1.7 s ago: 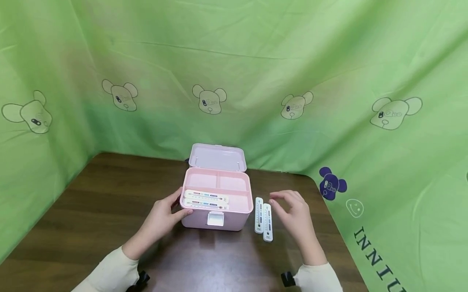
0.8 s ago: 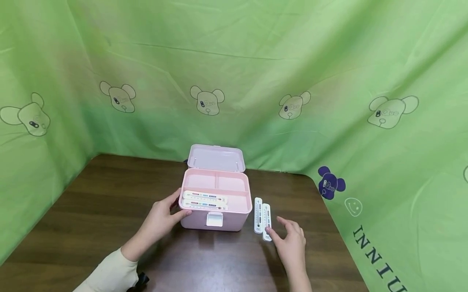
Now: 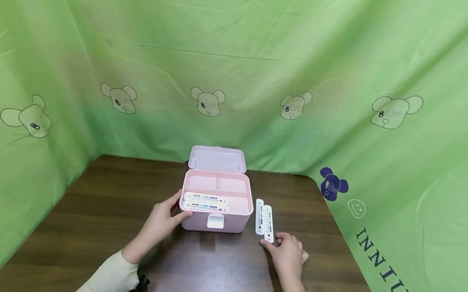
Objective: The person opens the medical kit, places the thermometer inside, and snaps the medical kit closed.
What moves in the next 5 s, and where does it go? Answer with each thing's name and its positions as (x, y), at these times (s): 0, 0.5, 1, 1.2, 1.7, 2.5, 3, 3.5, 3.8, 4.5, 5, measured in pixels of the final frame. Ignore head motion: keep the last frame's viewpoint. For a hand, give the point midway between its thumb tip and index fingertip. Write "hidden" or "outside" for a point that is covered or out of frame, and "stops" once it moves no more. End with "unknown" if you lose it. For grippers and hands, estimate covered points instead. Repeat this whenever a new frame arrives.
thermometer in white case: (268, 223) (270, 222) (282, 221) (283, 214) (284, 200) (262, 201) (249, 201) (243, 202) (241, 202) (226, 204) (216, 205)
right hand: (282, 239) (284, 239) (302, 236) (305, 230) (310, 215) (293, 206) (281, 200) (272, 200) (270, 200) (255, 204) (246, 206)

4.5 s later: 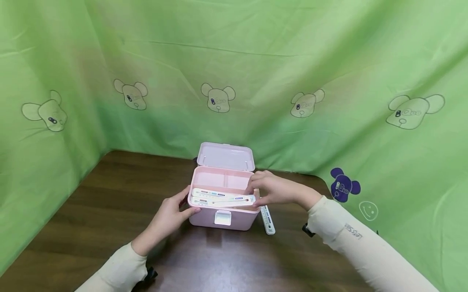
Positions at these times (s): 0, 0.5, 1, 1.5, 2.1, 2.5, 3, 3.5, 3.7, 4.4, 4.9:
thermometer in white case: (233, 200) (223, 200) (216, 201) stops
right hand: (261, 202) (253, 202) (246, 204) (245, 205) (244, 206) (260, 197) (279, 200) (285, 211) (284, 216) (279, 227) (280, 227)

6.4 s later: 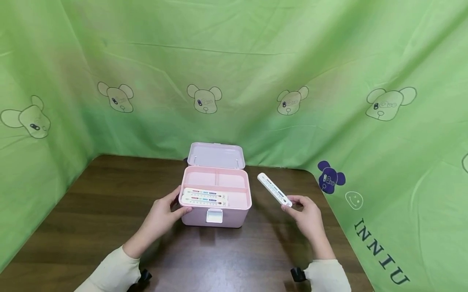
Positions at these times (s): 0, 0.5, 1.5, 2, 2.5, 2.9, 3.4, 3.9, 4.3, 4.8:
thermometer in white case: (274, 190) (265, 189) (241, 192) (239, 193) (229, 192) (221, 192) (215, 192) (207, 192) stops
right hand: (297, 202) (290, 198) (268, 194) (266, 194) (258, 194) (251, 194) (245, 194) (238, 195) stops

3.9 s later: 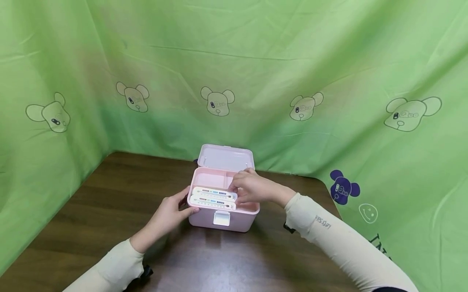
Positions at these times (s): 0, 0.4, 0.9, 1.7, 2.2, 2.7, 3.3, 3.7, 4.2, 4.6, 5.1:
left hand: (208, 196) (208, 197) (209, 197) (203, 183) (207, 167) (210, 162) (212, 163) (213, 161) (212, 159) (211, 162) (205, 165)
right hand: (246, 199) (244, 197) (245, 197) (256, 184) (265, 170) (268, 170) (264, 171) (265, 168) (267, 166) (269, 169) (277, 171)

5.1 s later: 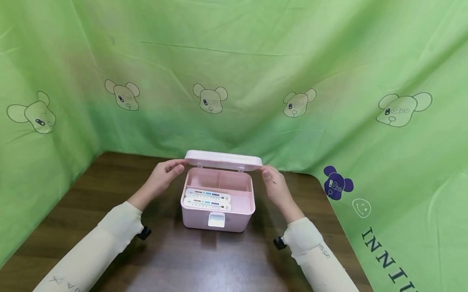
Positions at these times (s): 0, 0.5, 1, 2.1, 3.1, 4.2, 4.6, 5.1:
pink medical kit box: (219, 196) (219, 197) (219, 197) (218, 182) stops
left hand: (199, 164) (202, 174) (202, 183) (205, 178) (208, 183) stops
right hand: (272, 169) (261, 181) (261, 191) (257, 183) (252, 198) (228, 201) (230, 192) (229, 196)

